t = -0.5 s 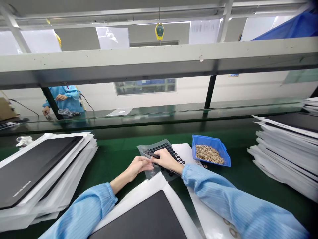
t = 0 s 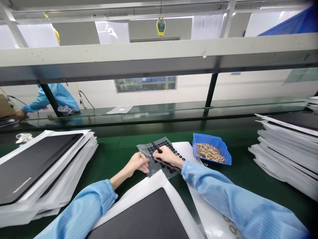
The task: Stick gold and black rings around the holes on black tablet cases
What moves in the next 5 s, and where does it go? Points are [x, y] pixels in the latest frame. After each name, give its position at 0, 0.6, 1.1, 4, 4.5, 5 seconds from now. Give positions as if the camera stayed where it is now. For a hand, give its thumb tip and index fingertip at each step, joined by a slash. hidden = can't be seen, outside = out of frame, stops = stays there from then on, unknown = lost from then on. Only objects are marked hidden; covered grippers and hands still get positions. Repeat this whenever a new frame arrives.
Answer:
black tweezers: [158, 148] [169, 163] outside outside outside outside
black ring sticker: hidden [165, 183] outside hidden hidden hidden
right hand: [152, 155]/[152, 154] [166, 183]/[169, 185] outside outside outside outside

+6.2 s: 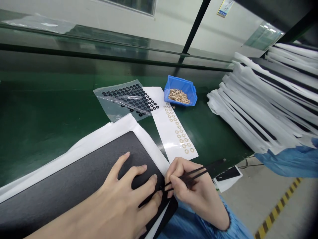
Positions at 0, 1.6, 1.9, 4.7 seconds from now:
black tweezers: [193, 176] [145, 103] [154, 100] [186, 137]
black tablet case with white wrap: [84, 193] [84, 193] [107, 169] hidden
left hand: [157, 220]/[162, 197] [155, 191]/[152, 175] [147, 179]/[151, 172] outside/[16, 84]
right hand: [169, 178]/[177, 190] [134, 109]/[137, 113] [141, 107]/[143, 112] [172, 132]/[178, 148]

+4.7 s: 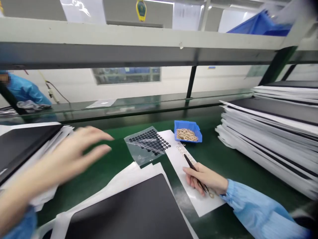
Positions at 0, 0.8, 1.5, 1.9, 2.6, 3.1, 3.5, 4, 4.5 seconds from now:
black tweezers: [195, 173] [194, 142] [195, 143] [209, 212] [203, 196] [204, 197] [205, 197] [206, 199] [216, 210]
gold ring: hidden hidden [181, 154] outside [183, 219] [183, 220] [183, 219] [183, 218] hidden
left hand: [102, 154]/[104, 145] [188, 182]/[190, 177] [187, 180]/[189, 171] [177, 218]/[180, 218] outside outside outside outside/[186, 236] outside/[185, 232]
right hand: [181, 167]/[191, 185] [186, 141]/[189, 144] [187, 141]/[189, 148] [199, 205]/[200, 221] [195, 192]/[195, 202] [194, 196]/[195, 208] [194, 195]/[196, 207] [195, 199]/[196, 208] [203, 211]/[200, 206]

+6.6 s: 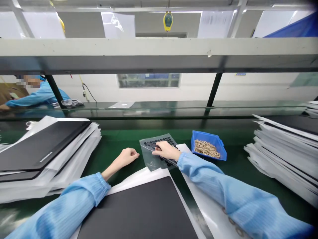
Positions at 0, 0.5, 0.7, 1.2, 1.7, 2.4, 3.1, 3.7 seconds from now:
black tweezers: [158, 149] [160, 145] [163, 145] [160, 151] [160, 148] [199, 225] [206, 230] [206, 228]
left hand: [140, 154]/[138, 155] [153, 151]/[152, 154] [156, 152]/[156, 152] [156, 152]/[156, 153] [157, 153]/[156, 154] [170, 213]/[154, 211] [174, 221]/[160, 223] [172, 208]/[161, 208]
right hand: [152, 151]/[154, 150] [155, 148]/[155, 146] [157, 146]/[158, 142] [154, 152]/[155, 151] [155, 152]/[155, 149] outside outside [199, 238]/outside

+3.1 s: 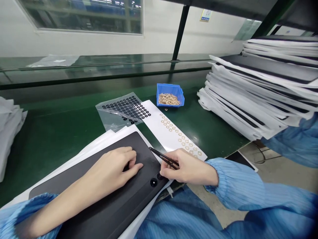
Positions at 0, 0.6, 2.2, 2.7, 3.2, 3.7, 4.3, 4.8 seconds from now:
black tweezers: [165, 158] [165, 157] hidden [164, 115] [182, 108] [173, 105] [177, 101] [175, 123]
black tablet case with white wrap: [107, 189] [107, 189] outside outside outside hidden hidden hidden
gold ring: hidden hidden hidden hidden hidden [163, 116] [164, 113] [160, 143]
left hand: [140, 163]/[127, 170] [137, 155]/[128, 159] unknown
right hand: [163, 173]/[165, 176] [160, 166]/[168, 166] unknown

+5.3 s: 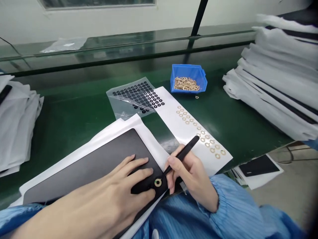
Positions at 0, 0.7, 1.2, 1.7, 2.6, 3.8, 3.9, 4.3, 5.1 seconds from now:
black tweezers: [182, 154] [184, 157] [190, 163] [200, 172] [247, 174] [147, 104] [146, 102] [137, 103] [139, 97]
clear sheet of black rings: [134, 97] [134, 97] [134, 97] [134, 97] [134, 97] [134, 97] [134, 97] [125, 96] [125, 96]
gold ring: [158, 182] [159, 182] [158, 180] [165, 179] [179, 177] hidden hidden hidden hidden
left hand: [138, 203]/[157, 196] [140, 202]/[164, 193] [139, 201]/[164, 184] [143, 197]/[161, 183] [146, 183]/[155, 176] [134, 113]/[127, 119] [135, 115]/[129, 121] [138, 119]/[142, 118] [142, 125]/[143, 116]
right hand: [169, 156]/[172, 163] [171, 158]/[174, 166] [172, 167]/[175, 171] [181, 172]/[180, 171] [201, 169]/[206, 168] [145, 110]/[149, 109] [143, 108]/[146, 107] [136, 110]/[138, 108] [140, 103]/[140, 102]

